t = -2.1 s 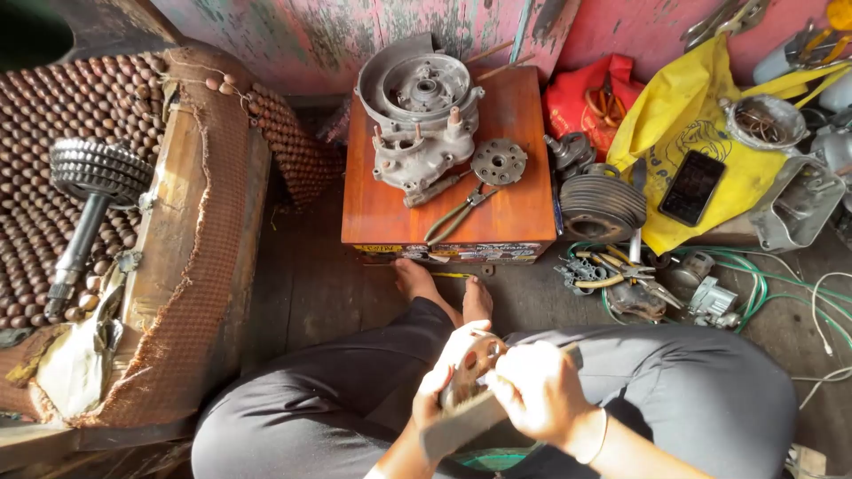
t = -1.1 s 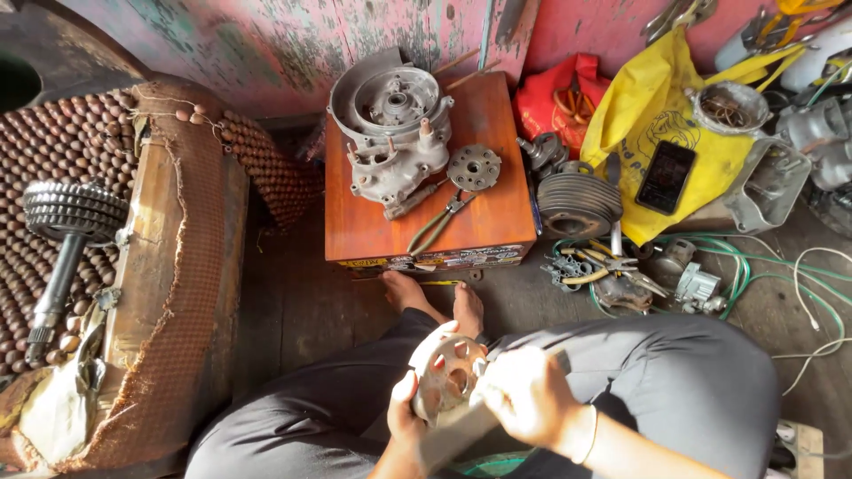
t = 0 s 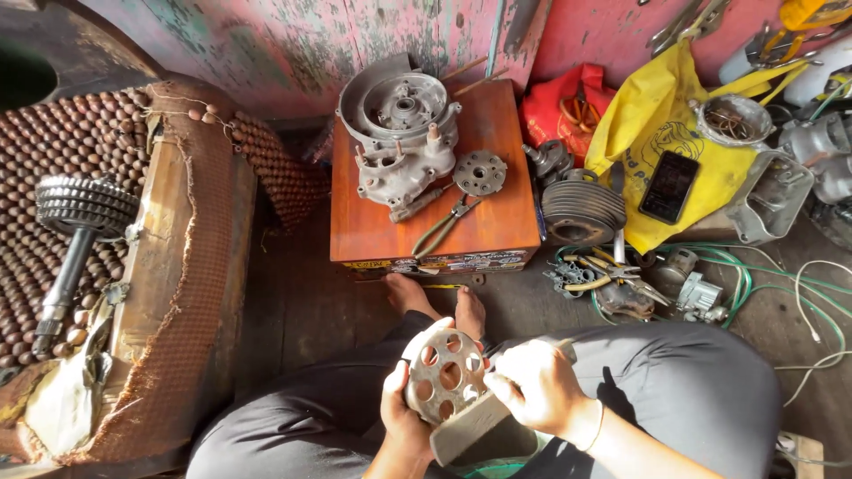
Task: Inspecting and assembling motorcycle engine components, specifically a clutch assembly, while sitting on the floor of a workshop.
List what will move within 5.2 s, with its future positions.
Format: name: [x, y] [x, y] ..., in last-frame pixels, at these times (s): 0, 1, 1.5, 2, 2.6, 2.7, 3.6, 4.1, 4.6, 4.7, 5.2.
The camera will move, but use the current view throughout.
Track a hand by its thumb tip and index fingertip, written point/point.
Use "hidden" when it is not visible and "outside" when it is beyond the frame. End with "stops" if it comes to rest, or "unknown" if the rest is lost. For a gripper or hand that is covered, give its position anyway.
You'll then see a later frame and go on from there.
round perforated metal clutch basket: [446, 375] [462, 380] [466, 377] [463, 376] [465, 386] [468, 387] [453, 379] [449, 380] [457, 383] [460, 389] [466, 390]
wooden wire brush: [493, 406] [486, 416] [492, 405] [493, 403] [505, 363] [504, 361] [490, 416] [497, 412] [493, 412] [511, 351] [505, 355]
left hand: [405, 363]/[446, 326] [436, 375]/[473, 335] [440, 379]/[478, 339] [435, 380]/[476, 337] [424, 366]/[471, 333] [424, 365]/[471, 332] [415, 374]/[453, 327] [410, 374]/[452, 330] [423, 378]/[462, 332] [429, 382]/[465, 330] [440, 376]/[471, 335]
right hand: [487, 376]/[508, 386] [481, 386]/[502, 396] [491, 371]/[509, 390] [494, 370]/[504, 388] [503, 342]/[522, 369] [513, 332]/[532, 362] [483, 384]/[507, 396] [489, 380]/[513, 391] [486, 371]/[509, 390] [516, 326]/[538, 355] [506, 330]/[529, 358]

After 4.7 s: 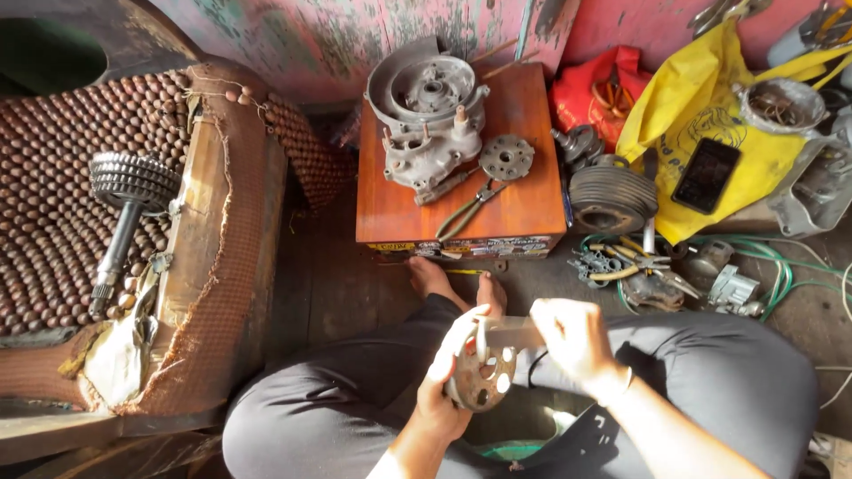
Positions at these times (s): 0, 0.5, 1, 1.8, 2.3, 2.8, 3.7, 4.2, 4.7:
round perforated metal clutch basket: [481, 365] [486, 367] [489, 371] [483, 358] [487, 368] [483, 370] [482, 360] [471, 357] [461, 351]
wooden wire brush: [532, 333] [526, 336] [523, 339] [529, 319] [520, 355] [518, 362] [502, 397] [508, 398] [515, 381]
left hand: [451, 356]/[487, 309] [462, 352]/[492, 315] [458, 355]/[493, 315] [450, 364]/[486, 320] [452, 362]/[487, 317] [451, 357]/[485, 315] [452, 357]/[489, 316] [435, 347]/[475, 309] [416, 337]/[466, 302]
right hand: [538, 308]/[559, 337] [528, 311]/[551, 340] [531, 313]/[551, 345] [538, 300]/[550, 328] [522, 324]/[527, 346] [522, 335]/[530, 354] [503, 365]/[520, 381] [511, 362]/[530, 384] [522, 348]/[525, 365]

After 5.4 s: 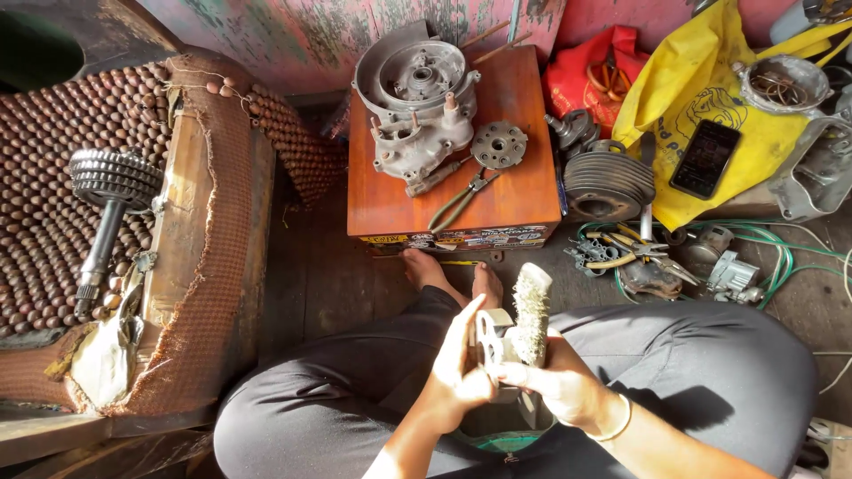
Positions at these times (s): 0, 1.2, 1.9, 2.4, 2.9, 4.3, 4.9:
round perforated metal clutch basket: [493, 349] [491, 366] [498, 376] [505, 390] [508, 386] [476, 352] [501, 365]
wooden wire brush: [530, 335] [535, 378] [541, 373] [542, 380] [547, 374] [561, 286] [531, 377]
left hand: [494, 380]/[480, 301] [517, 403]/[497, 314] [514, 415]/[508, 317] [523, 439]/[522, 321] [526, 443]/[520, 334] [424, 328]/[477, 302] [527, 415]/[510, 322]
right hand: [494, 371]/[494, 370] [524, 357]/[550, 355] [514, 383]/[538, 350] [520, 388]/[487, 329] [525, 377]/[491, 318] [562, 257]/[538, 262] [507, 357]/[491, 310]

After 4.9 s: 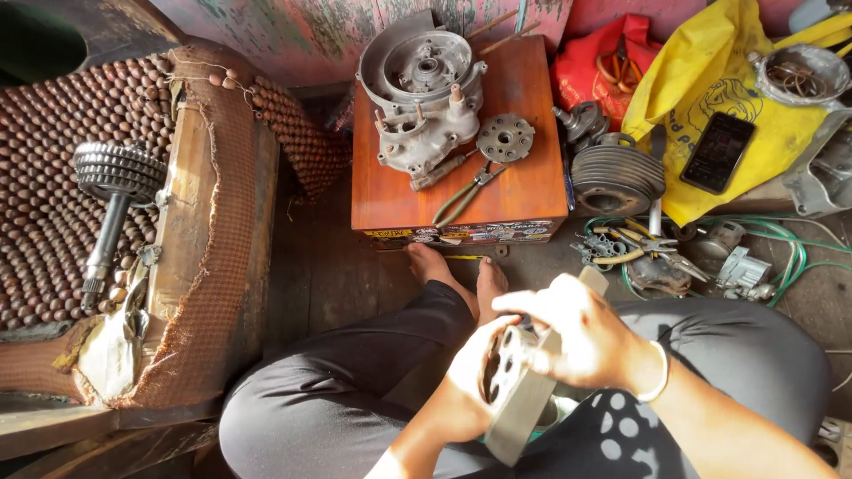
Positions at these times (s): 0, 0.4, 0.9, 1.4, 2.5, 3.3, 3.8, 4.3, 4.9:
round perforated metal clutch basket: [507, 363] [510, 383] [511, 397] [513, 386] [475, 334] [492, 364] [503, 375] [511, 386] [503, 374]
wooden wire brush: [538, 375] [554, 342] [559, 374] [557, 378] [519, 296] [534, 314] [549, 355] [550, 380] [548, 370]
left hand: [534, 414]/[517, 320] [532, 442]/[529, 332] [529, 453]/[538, 345] [537, 451]/[524, 314] [465, 375]/[439, 309] [519, 407]/[490, 304] [520, 428]/[515, 320] [522, 433]/[523, 346] [517, 418]/[514, 321]
right hand: [513, 355]/[498, 307] [552, 298]/[564, 293] [525, 362]/[519, 292] [525, 387]/[493, 304] [547, 305]/[523, 319] [540, 295]/[565, 310] [538, 315]/[557, 317] [522, 368]/[521, 356] [530, 329]/[546, 337]

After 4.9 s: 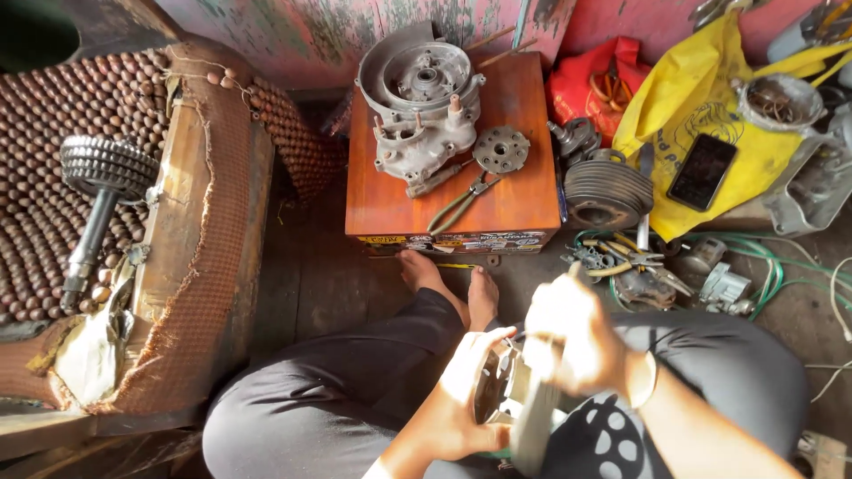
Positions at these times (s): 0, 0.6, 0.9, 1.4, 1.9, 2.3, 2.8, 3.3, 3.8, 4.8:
round perforated metal clutch basket: [502, 385] [443, 342] [447, 352] [441, 348] [440, 347] [441, 344] [436, 345] [447, 345] [446, 351] [465, 300]
wooden wire brush: [547, 381] [480, 344] [486, 341] [487, 353] [488, 348] [482, 379] [478, 385] [476, 379] [483, 364] [504, 305]
left hand: [516, 430]/[513, 332] [406, 345]/[438, 297] [405, 337]/[450, 299] [395, 336]/[442, 296] [398, 334]/[444, 295] [396, 334]/[444, 296] [392, 337]/[439, 294] [406, 338]/[451, 297] [407, 338]/[455, 299] [429, 283]/[474, 252]
right hand: [530, 340]/[545, 348] [484, 363]/[488, 323] [488, 366]/[495, 359] [495, 380]/[481, 353] [497, 366]/[483, 340] [483, 401]/[470, 371] [480, 401]/[468, 374] [480, 399]/[467, 374] [488, 384]/[474, 363] [516, 328]/[500, 306]

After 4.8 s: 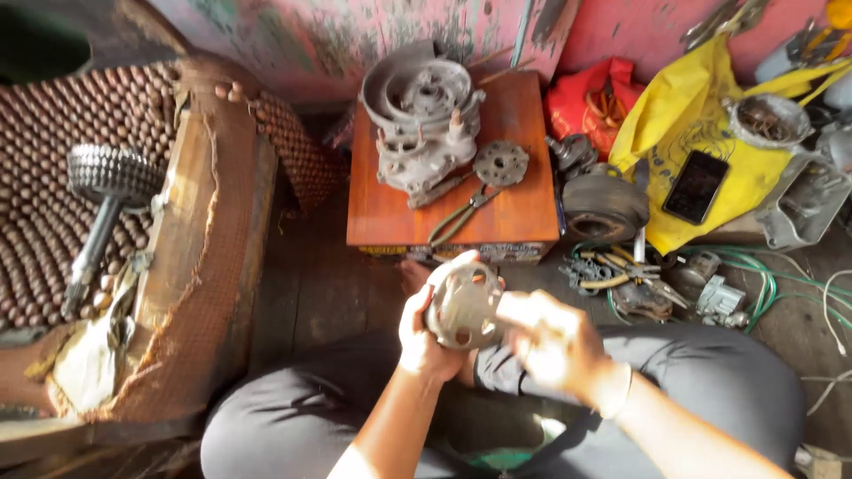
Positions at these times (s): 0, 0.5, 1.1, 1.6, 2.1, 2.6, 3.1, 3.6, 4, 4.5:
round perforated metal clutch basket: [465, 306] [463, 306] [482, 321] [492, 322] [507, 336] [517, 343] [512, 348] [515, 351] [522, 344] [493, 317]
wooden wire brush: [503, 311] [509, 316] [549, 309] [530, 366] [534, 381] [547, 364] [563, 326] [572, 316] [552, 343] [575, 292]
left hand: [430, 289]/[473, 259] [427, 293]/[473, 260] [453, 306]/[492, 270] [463, 308]/[493, 274] [479, 326]/[522, 282] [502, 333]/[532, 292] [496, 342]/[532, 292] [501, 343]/[532, 297] [505, 334]/[538, 294] [462, 300]/[495, 269]
right hand: [515, 334]/[499, 312] [517, 339]/[508, 319] [557, 277]/[554, 276] [534, 326]/[533, 293] [540, 328]/[528, 304] [564, 307]/[566, 319] [591, 277]/[581, 253] [595, 270]/[591, 245] [568, 287]/[567, 258] [606, 254]/[552, 276]

